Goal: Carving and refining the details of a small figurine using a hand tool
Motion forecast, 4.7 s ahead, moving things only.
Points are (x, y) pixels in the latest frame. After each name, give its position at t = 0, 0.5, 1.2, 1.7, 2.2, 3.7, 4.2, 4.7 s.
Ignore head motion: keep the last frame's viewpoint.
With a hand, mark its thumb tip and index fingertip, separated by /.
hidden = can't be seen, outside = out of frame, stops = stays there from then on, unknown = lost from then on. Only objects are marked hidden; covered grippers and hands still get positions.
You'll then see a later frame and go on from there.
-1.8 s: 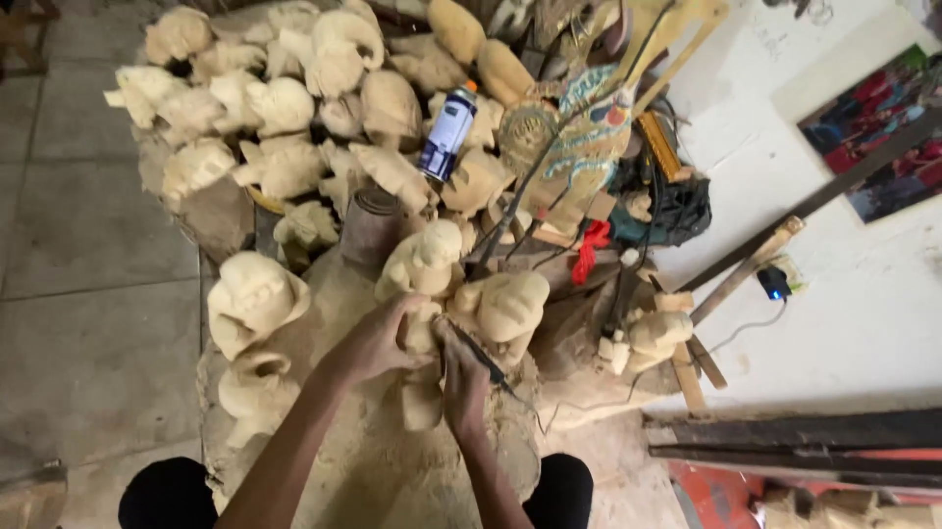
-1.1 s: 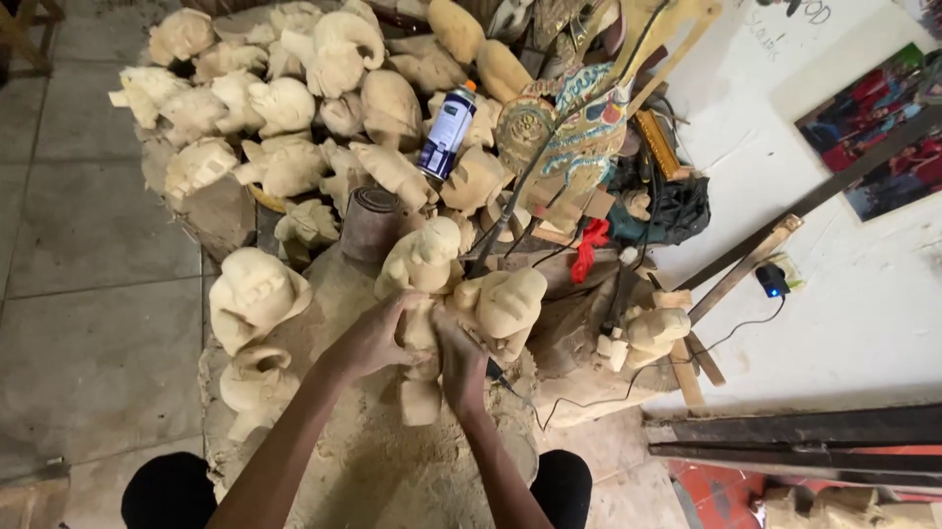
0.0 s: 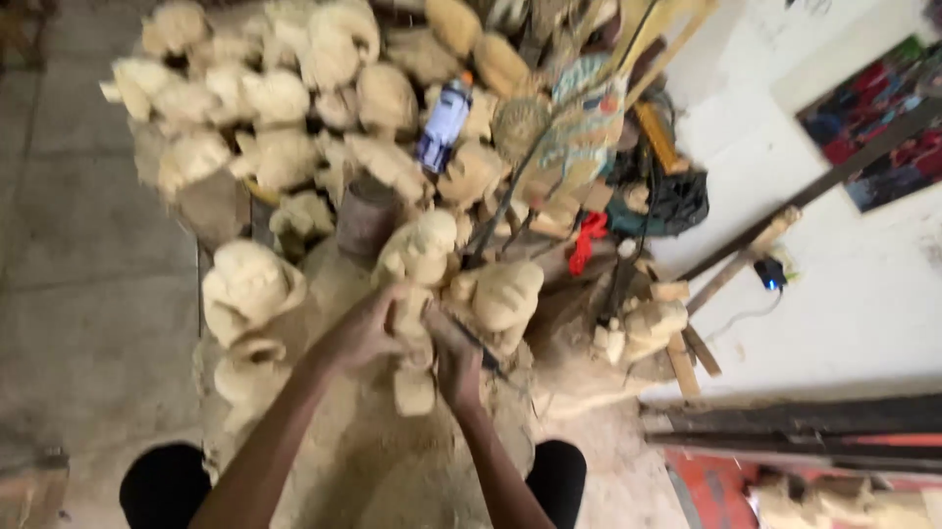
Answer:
small pale wooden figurine: (412, 341) (414, 339) (393, 324) (399, 330) (406, 336) (411, 334) stops
left hand: (413, 357)/(411, 296) (415, 353)/(407, 290) (423, 356)/(389, 272) (429, 351)/(384, 282) (429, 370)/(400, 290) stops
right hand: (432, 338)/(420, 327) (468, 334)/(457, 323) (428, 352)/(419, 338) (438, 342)/(430, 331) (426, 341)/(422, 327) (429, 339)/(421, 331) (431, 332)/(420, 321) (425, 331)/(415, 326)

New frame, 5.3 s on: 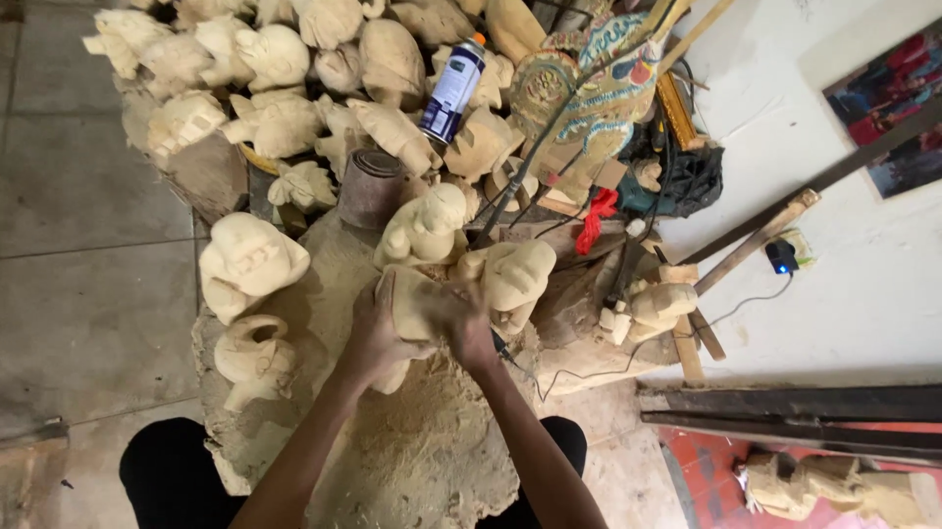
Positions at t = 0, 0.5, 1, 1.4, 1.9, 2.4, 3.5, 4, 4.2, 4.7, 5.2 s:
small pale wooden figurine: (411, 314) (411, 315) (412, 317) (417, 320) (412, 298) stops
black corded rotary carving tool: (496, 341) (496, 341) (496, 341) (496, 341) (496, 341) (496, 341) (469, 315) (474, 308) (475, 308) (462, 307) (453, 313)
small gray sandpaper piece: hidden hidden hidden (447, 299) (435, 313) (410, 326) (440, 344) stops
left hand: (435, 350)/(393, 271) (430, 360)/(394, 274) (432, 360)/(399, 274) (439, 349)/(402, 271) (439, 340)/(397, 260) (426, 348)/(410, 276) (420, 329)/(386, 264) (422, 331)/(391, 259) (427, 337)/(403, 265) (421, 328)/(396, 256) (420, 330)/(400, 262)
right hand: (430, 323)/(426, 308) (431, 310)/(418, 288) (441, 299)/(429, 290) (438, 309)/(428, 301) (435, 324)/(421, 314) (424, 320)/(407, 309) (477, 335)/(476, 305) (484, 336)/(487, 302) (484, 342)/(486, 293) (461, 334)/(476, 295) (444, 331)/(456, 303)

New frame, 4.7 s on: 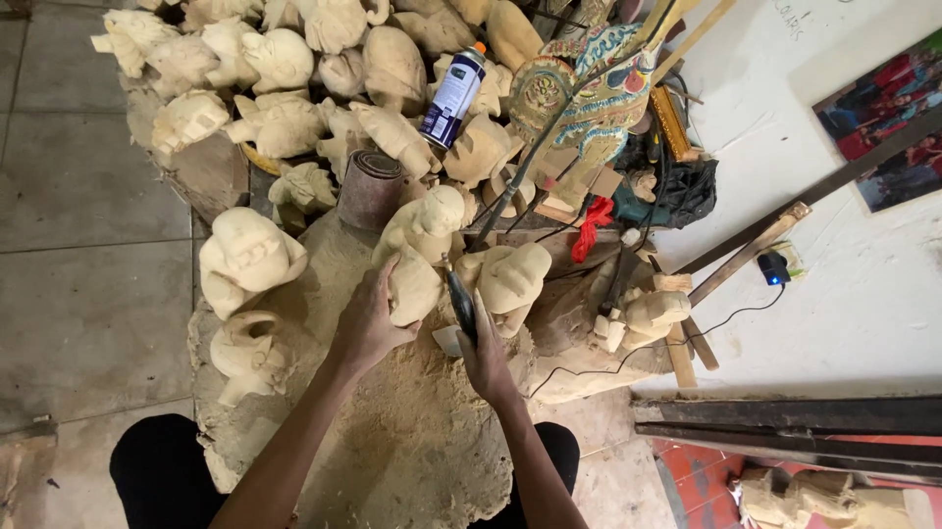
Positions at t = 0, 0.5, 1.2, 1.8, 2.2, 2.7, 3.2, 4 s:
black corded rotary carving tool: (462, 306) (453, 311) (447, 308) stops
right hand: (459, 334)/(475, 296) (443, 331)/(455, 304) (442, 328)/(450, 295) (444, 320)/(452, 291) (441, 321)/(449, 293) (437, 323)/(446, 295) stops

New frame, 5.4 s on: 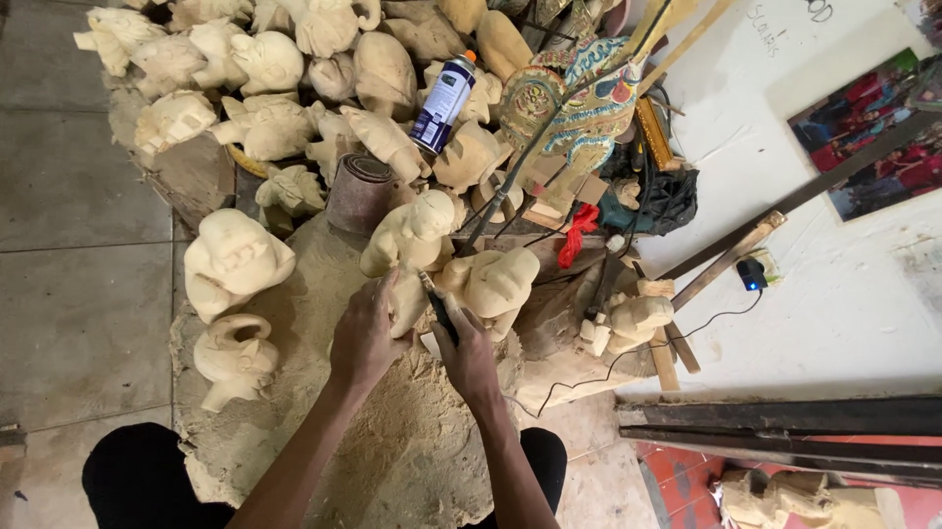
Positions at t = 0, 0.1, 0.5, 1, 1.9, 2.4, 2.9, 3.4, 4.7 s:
black corded rotary carving tool: (440, 310) (439, 312) (440, 310) (470, 309) (456, 314) (441, 304) (438, 301) (442, 306) (437, 314)
right hand: (427, 327)/(434, 293) (430, 325)/(436, 296) (428, 324)/(435, 301) (456, 325)/(471, 291) (445, 332)/(456, 297) (437, 319)/(433, 282) (434, 316)/(429, 287) (430, 325)/(440, 293) (426, 328)/(437, 301)

